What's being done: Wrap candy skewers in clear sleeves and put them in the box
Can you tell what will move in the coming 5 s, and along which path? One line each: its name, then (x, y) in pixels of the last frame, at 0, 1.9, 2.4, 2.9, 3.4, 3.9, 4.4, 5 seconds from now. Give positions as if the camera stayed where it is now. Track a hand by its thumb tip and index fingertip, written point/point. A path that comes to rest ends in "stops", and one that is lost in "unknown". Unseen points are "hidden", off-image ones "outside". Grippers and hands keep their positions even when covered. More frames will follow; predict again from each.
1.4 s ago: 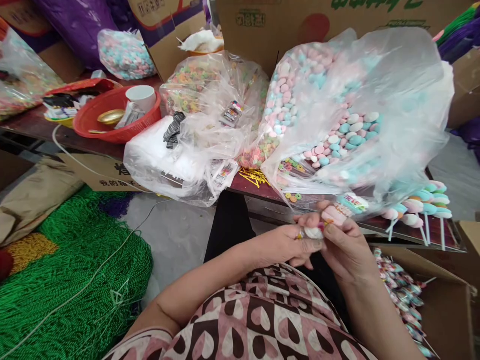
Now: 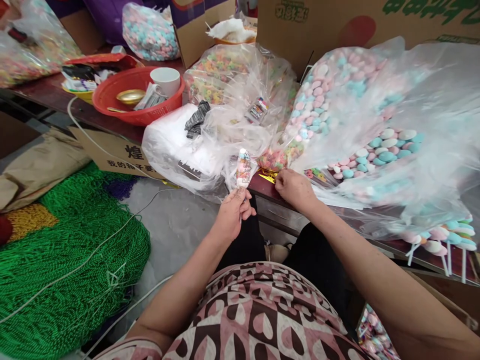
wrapped candy skewer: (243, 170) (279, 170) (289, 174) (306, 187) (297, 178) (298, 228) (295, 239) (322, 238)
gold twist tie: (269, 178) (275, 190) (280, 195) (294, 208) (288, 199) (316, 203) (308, 212) hidden
left hand: (248, 186)/(250, 196) (279, 192)/(275, 201) (280, 186)/(282, 203) (293, 202)/(290, 222) (288, 196)/(287, 212) (285, 199)/(312, 227) (285, 198)/(292, 232) (327, 247)/(331, 234)
right hand: (280, 178)/(278, 179) (279, 193)/(273, 193) (285, 194)/(282, 200) (293, 206)/(288, 206) (294, 200)/(289, 203) (321, 202)/(316, 207) (315, 216)/(309, 219) (348, 242)/(334, 242)

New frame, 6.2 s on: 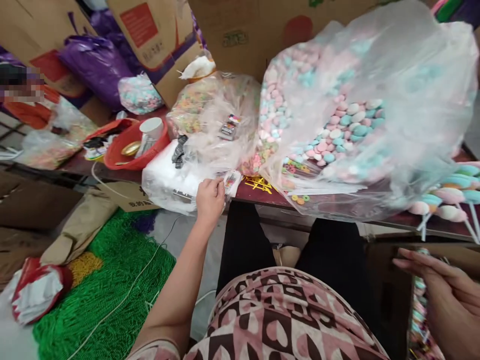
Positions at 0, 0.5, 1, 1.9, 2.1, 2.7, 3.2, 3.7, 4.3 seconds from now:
clear printed sleeve: (230, 183) (226, 183) (245, 199) (298, 233) (300, 232) (307, 234) (309, 231) (305, 227) (296, 219)
left hand: (223, 183)/(226, 180) (231, 174)/(225, 178) (254, 192)/(252, 189) (299, 225)/(291, 231) (303, 228)/(291, 236) (310, 223)/(305, 225) (305, 224)/(295, 235) (296, 219)/(291, 228) (283, 209)/(278, 225)
right hand: (423, 264)/(409, 250) (341, 267)/(326, 262) (338, 244)/(325, 238) (331, 234)/(327, 222) (332, 231)/(328, 212) (334, 223)/(326, 212) (328, 229)/(324, 222) (317, 223)/(317, 223) (309, 205)/(329, 233)

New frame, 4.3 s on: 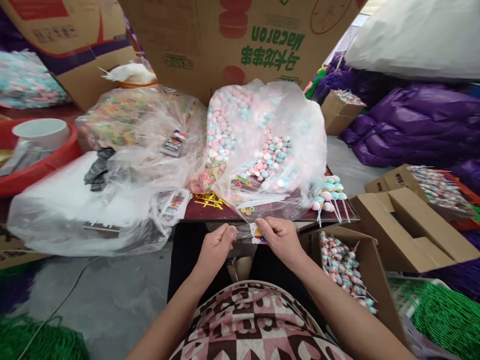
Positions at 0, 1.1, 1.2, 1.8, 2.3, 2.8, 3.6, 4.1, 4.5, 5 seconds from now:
clear printed sleeve: (247, 233) (242, 218) (244, 218) (246, 220) (253, 232) (250, 232) (236, 234) (220, 210) (220, 204) (225, 204)
pastel marshmallow skewer: (338, 188) (350, 183) (344, 187) (286, 221) (288, 231) (281, 233) (267, 233) (260, 229) (250, 228) (245, 223)
left hand: (236, 226)/(232, 242) (236, 214)/(242, 230) (234, 214)/(241, 231) (232, 219)/(239, 233) (236, 225)/(235, 240) (236, 225)/(234, 240) (198, 213)/(233, 202) (232, 224)/(239, 205) (239, 212)/(246, 211) (247, 215)/(254, 218)
right hand: (256, 218)/(273, 239) (352, 203)/(350, 206) unknown

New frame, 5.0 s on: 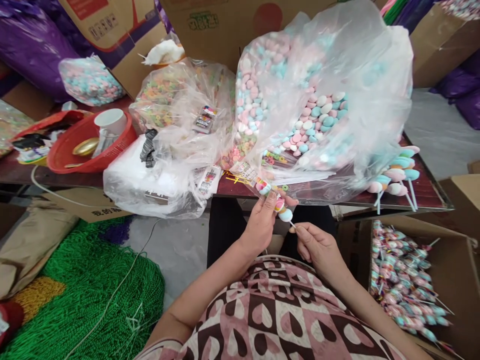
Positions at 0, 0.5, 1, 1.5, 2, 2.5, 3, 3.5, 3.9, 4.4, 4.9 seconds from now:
clear printed sleeve: (252, 178) (252, 180) (252, 186) (253, 190) (259, 193) (262, 200) (265, 188) (277, 190) (282, 192) (285, 191) (289, 196)
pastel marshmallow skewer: (274, 200) (273, 203) (271, 205) (268, 205) (262, 194) (263, 201) (265, 188) (277, 190) (282, 192) (285, 191) (289, 196)
left hand: (276, 191)/(285, 195) (290, 199)/(289, 203) (283, 196)/(284, 203) (276, 194)/(280, 199) (288, 202)/(287, 206) (267, 186)/(267, 193) (290, 205)/(283, 192) (290, 212)/(292, 206) (285, 211)/(286, 214) (284, 212)/(280, 213) (284, 210)/(284, 210)
right hand: (297, 227)/(290, 232) (290, 228)/(286, 230) (291, 230)/(287, 228) (289, 226)/(281, 228) (287, 226)/(279, 224) (291, 230)/(283, 223) (289, 222)/(283, 224) (290, 208)/(282, 208) (292, 209)/(286, 209) (293, 212)/(288, 214) (293, 217)/(288, 219)

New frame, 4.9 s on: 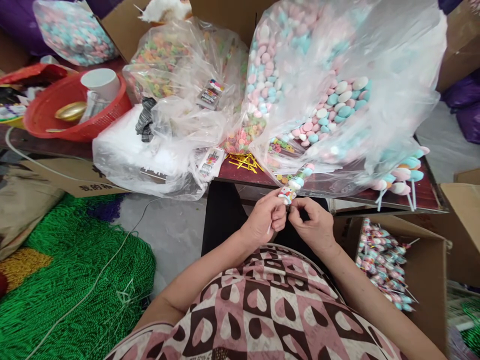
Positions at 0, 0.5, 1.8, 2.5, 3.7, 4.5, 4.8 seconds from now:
clear printed sleeve: (295, 184) (295, 183) (292, 182) (292, 181) (283, 169) (261, 188) (262, 187)
pastel marshmallow skewer: (295, 184) (295, 183) (292, 182) (292, 181) (283, 169) (261, 188) (262, 187)
left hand: (291, 198)/(289, 198) (293, 194)/(289, 201) (290, 194)/(289, 198) (290, 199)/(291, 195) (279, 196)/(282, 197) (280, 201)/(280, 192) (278, 199)/(278, 190)
right hand: (296, 206)/(291, 208) (296, 205)/(291, 206) (289, 207)/(284, 209) (278, 218)/(278, 225) (292, 208)/(287, 210) (292, 210)/(286, 206) (292, 219)/(286, 222)

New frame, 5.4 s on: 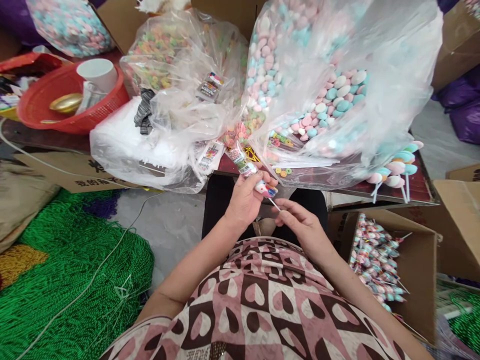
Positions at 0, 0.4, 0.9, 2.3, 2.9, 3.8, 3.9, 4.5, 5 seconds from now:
clear printed sleeve: (250, 172) (271, 169) (276, 174) (281, 170) (302, 189) (298, 193) (289, 183) (268, 166) (279, 166)
pastel marshmallow skewer: (251, 174) (272, 171) (276, 174) (281, 170) (302, 189) (298, 193) (289, 183) (268, 166) (279, 166)
left hand: (262, 170)/(261, 164) (292, 193)/(291, 185) (283, 196)/(276, 207) (292, 194)/(289, 203) (301, 210)/(300, 216) (298, 203)/(298, 214) (289, 194)/(293, 203) (277, 184)/(284, 192) (273, 182)/(285, 184)
right hand: (281, 210)/(276, 205) (284, 205)/(279, 213) (290, 204)/(283, 208) (299, 202)/(294, 201) (306, 174)/(311, 158) (308, 175)/(301, 169) (309, 175)/(305, 163) (273, 210)/(268, 216) (277, 209)/(272, 213)

